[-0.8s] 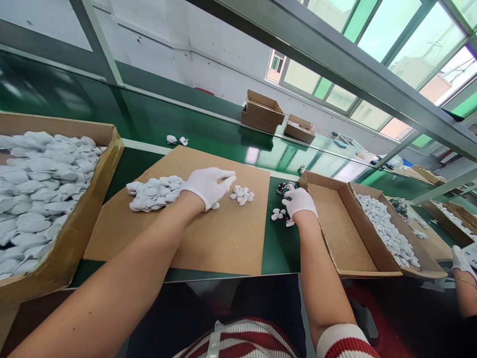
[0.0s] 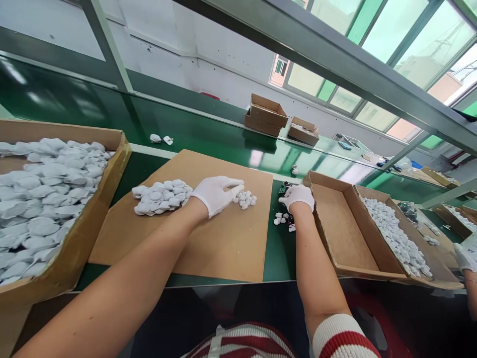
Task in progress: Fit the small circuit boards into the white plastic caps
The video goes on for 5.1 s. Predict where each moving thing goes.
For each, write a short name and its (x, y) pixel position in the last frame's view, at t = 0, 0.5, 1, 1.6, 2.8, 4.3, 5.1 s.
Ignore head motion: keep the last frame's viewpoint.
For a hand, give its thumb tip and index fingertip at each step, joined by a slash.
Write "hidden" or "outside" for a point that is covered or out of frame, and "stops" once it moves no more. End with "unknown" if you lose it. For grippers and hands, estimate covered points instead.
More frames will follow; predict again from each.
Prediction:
small green circuit board with wires: (291, 190) (253, 184) (249, 185) (254, 186) (244, 176) (252, 186) (246, 189)
left hand: (243, 189)/(242, 187) (259, 188)/(251, 170) (257, 193)/(258, 185) (252, 197)/(252, 187) (244, 175)/(239, 176) (254, 181)/(257, 184) (250, 180)/(256, 179)
right hand: (283, 197)/(286, 195) (263, 183)/(260, 179) (257, 189)/(253, 181) (248, 192)/(248, 186) (265, 182)/(262, 179) (265, 182)/(267, 175) (244, 197)/(245, 174)

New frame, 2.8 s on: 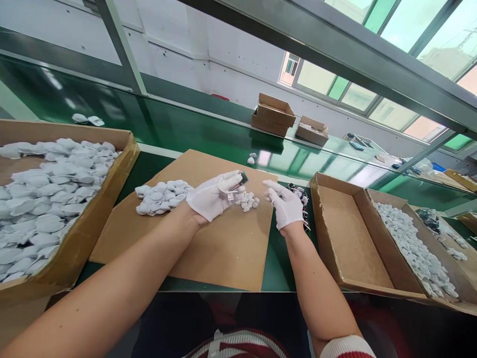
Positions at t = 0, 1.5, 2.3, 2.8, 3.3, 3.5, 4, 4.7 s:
small green circuit board with wires: (243, 178) (252, 189) (245, 192) (246, 194) (248, 196) (250, 195) (256, 193) (252, 192)
left hand: (243, 176)/(238, 178) (253, 183)/(258, 187) (249, 182)/(256, 181) (253, 185)/(259, 187) (251, 185)/(253, 190) (251, 185)/(255, 190) (255, 190)/(267, 193) (257, 200)/(257, 192)
right hand: (266, 185)/(263, 181) (265, 184)/(268, 177) (244, 199)/(245, 176) (259, 189)/(257, 179) (255, 193)/(250, 194) (258, 191)/(258, 183) (259, 191)/(255, 179) (249, 196)/(252, 171)

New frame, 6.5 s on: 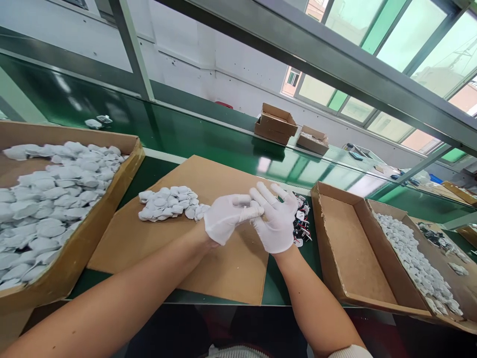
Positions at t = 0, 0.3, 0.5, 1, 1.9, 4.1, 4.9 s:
small green circuit board with wires: hidden (261, 214) (250, 223) (254, 212) hidden (267, 169) (267, 178)
left hand: (268, 212)/(260, 208) (263, 208)/(260, 216) (260, 213)/(250, 223) (264, 209)/(256, 215) (256, 196)/(261, 204) (228, 211)/(232, 208) (252, 210)/(256, 208)
right hand: (254, 206)/(249, 191) (241, 213)/(254, 181) (240, 224)/(238, 204) (236, 216)/(243, 197) (251, 206)/(255, 191) (264, 170)/(270, 172) (256, 205)/(250, 197)

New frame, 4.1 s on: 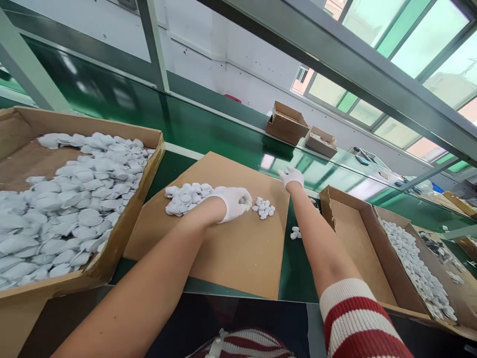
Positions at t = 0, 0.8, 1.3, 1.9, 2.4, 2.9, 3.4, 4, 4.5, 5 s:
small green circuit board with wires: (283, 172) (215, 157) stops
left hand: (245, 211)/(248, 207) (270, 211)/(273, 209) unknown
right hand: (277, 171)/(282, 173) (273, 207)/(267, 198) (287, 202)/(278, 202) (279, 201)/(283, 188) (283, 205)/(288, 187) (291, 200)/(283, 189) (286, 204)/(284, 190) (295, 209)/(294, 191) (304, 227)/(300, 220) (296, 213)/(301, 213)

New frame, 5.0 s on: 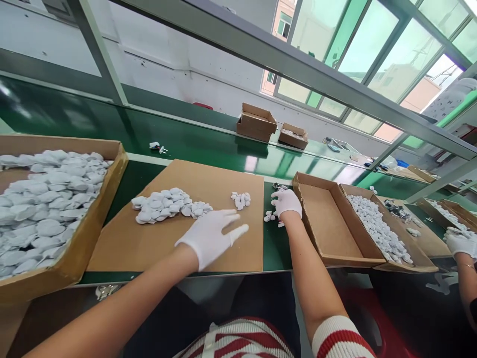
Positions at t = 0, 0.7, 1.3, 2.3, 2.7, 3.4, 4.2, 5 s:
small green circuit board with wires: (279, 194) (243, 185) (245, 187) (234, 178) (234, 176) (243, 195) (243, 196) (237, 194)
left hand: (246, 227)/(241, 218) (241, 177)/(238, 180) (242, 179)/(241, 184) (236, 174)/(244, 178) (228, 173)/(243, 174) (230, 186)/(247, 194) (241, 186)/(245, 194) (239, 185)/(237, 192)
right hand: (266, 196)/(271, 196) (254, 183)/(254, 177) (254, 183)/(255, 178) (237, 187)/(234, 189) (250, 187)/(244, 184) (256, 188)/(242, 193) (246, 191)/(240, 180) (233, 204)/(232, 180)

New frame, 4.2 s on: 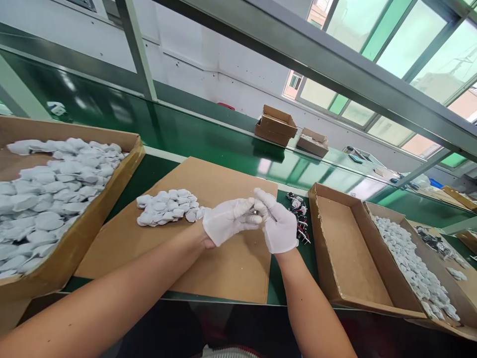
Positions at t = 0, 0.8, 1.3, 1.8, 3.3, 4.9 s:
left hand: (254, 200)/(258, 207) (252, 196)/(248, 203) (254, 199)/(254, 209) (254, 192)/(256, 208) (254, 197)/(258, 210) (257, 205)/(258, 204)
right hand: (259, 205)/(253, 191) (242, 218)/(245, 190) (255, 208)/(253, 198) (244, 215)/(251, 189) (241, 215)/(261, 185) (251, 205)/(250, 202)

